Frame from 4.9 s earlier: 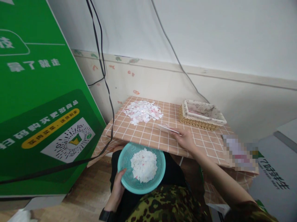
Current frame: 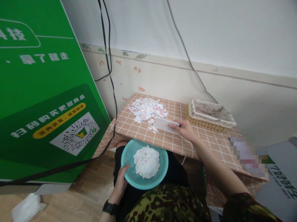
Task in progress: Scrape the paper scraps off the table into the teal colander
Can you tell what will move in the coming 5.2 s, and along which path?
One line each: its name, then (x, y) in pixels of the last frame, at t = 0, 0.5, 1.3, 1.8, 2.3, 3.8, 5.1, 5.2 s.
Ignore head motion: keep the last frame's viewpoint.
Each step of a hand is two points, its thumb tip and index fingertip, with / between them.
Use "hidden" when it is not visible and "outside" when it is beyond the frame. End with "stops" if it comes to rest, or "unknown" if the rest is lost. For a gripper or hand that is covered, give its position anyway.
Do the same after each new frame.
white plastic scraper: (166, 126) (166, 130) (164, 136) (161, 130) (160, 135) (164, 129) (155, 140) (159, 131)
small bunch of paper scraps: (152, 128) (152, 130) (152, 135) (152, 135) (151, 136) hidden hidden hidden
right hand: (171, 124)/(169, 125) (171, 132)/(168, 131) (170, 136)/(167, 135) (167, 133)/(164, 131) (164, 137)/(160, 135) (169, 130)/(166, 129) (161, 136)/(159, 137) (164, 130)/(163, 132)

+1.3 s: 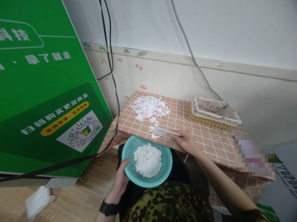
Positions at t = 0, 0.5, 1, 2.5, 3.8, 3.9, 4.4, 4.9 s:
white plastic scraper: (166, 134) (163, 128) (161, 133) (166, 127) (156, 137) (161, 129) (163, 119) (161, 121)
right hand: (172, 134)/(168, 133) (169, 131)/(166, 129) (166, 134)/(162, 132) (170, 128)/(168, 127) (162, 134)/(161, 135) (166, 128)/(165, 130) (166, 117)/(165, 119) (165, 119)/(164, 120)

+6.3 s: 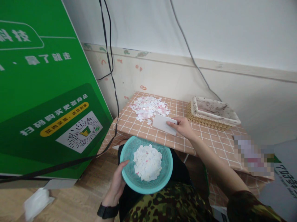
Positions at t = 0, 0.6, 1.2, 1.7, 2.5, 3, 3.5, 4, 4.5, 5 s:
white plastic scraper: (165, 125) (164, 126) (165, 127) (160, 134) (160, 127) (164, 125) (165, 122) (163, 121) (170, 128) (167, 128)
right hand: (168, 123)/(168, 124) (167, 123)/(168, 126) (168, 124)/(169, 127) (167, 138)/(160, 135) (168, 130)/(163, 127) (167, 124)/(166, 125) (168, 121)/(167, 123) (166, 120)/(168, 123) (173, 126)/(174, 129) (173, 129)/(169, 130)

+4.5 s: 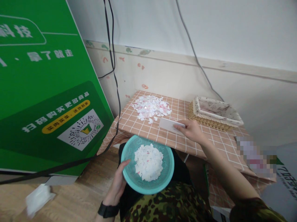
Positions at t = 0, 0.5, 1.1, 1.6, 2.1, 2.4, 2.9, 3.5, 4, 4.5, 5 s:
white plastic scraper: (172, 127) (169, 127) (169, 120) (167, 116) (171, 121) (178, 120) (180, 138) (176, 139) (175, 137) (174, 137) (177, 138)
right hand: (175, 126)/(176, 129) (175, 129)/(171, 129) (174, 120)/(172, 117) (171, 116)/(170, 113) (176, 123)/(174, 120) (185, 119)/(183, 117) (163, 123)/(159, 123) (161, 125)/(159, 126) (161, 124)/(160, 125) (158, 126)/(159, 125) (162, 125)/(161, 127)

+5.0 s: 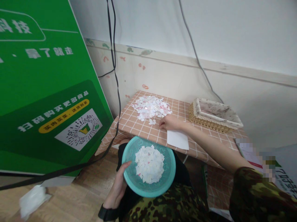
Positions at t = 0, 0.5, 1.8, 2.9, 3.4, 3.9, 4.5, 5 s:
white plastic scraper: (178, 139) (181, 141) (180, 142) (180, 143) (180, 144) (184, 143) stops

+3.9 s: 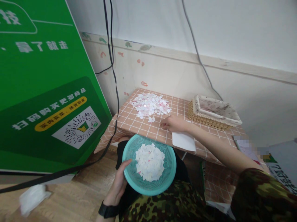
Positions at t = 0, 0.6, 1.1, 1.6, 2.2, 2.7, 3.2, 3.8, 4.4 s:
teal colander: (149, 165) (149, 165) (149, 165) (149, 165) (149, 165) (153, 165) (164, 161) (166, 150) (166, 150)
white plastic scraper: (184, 141) (182, 141) (182, 140) (182, 141) (177, 140) (177, 138) (184, 132) (188, 131) (187, 133)
left hand: (132, 160)/(134, 159) (131, 160)/(134, 159) (131, 160)/(134, 159) (132, 160)/(134, 158) (132, 160)/(134, 158) (135, 164)/(137, 165) (146, 154)/(140, 141) (166, 112)/(166, 115) (166, 106)/(164, 113)
right hand: (166, 127)/(163, 128) (164, 127)/(164, 129) (164, 127)/(164, 128) (163, 128)/(163, 129) (162, 124)/(161, 126) (161, 122)/(161, 123) (164, 118)/(163, 118) (166, 115)/(165, 115) (166, 111)/(166, 114)

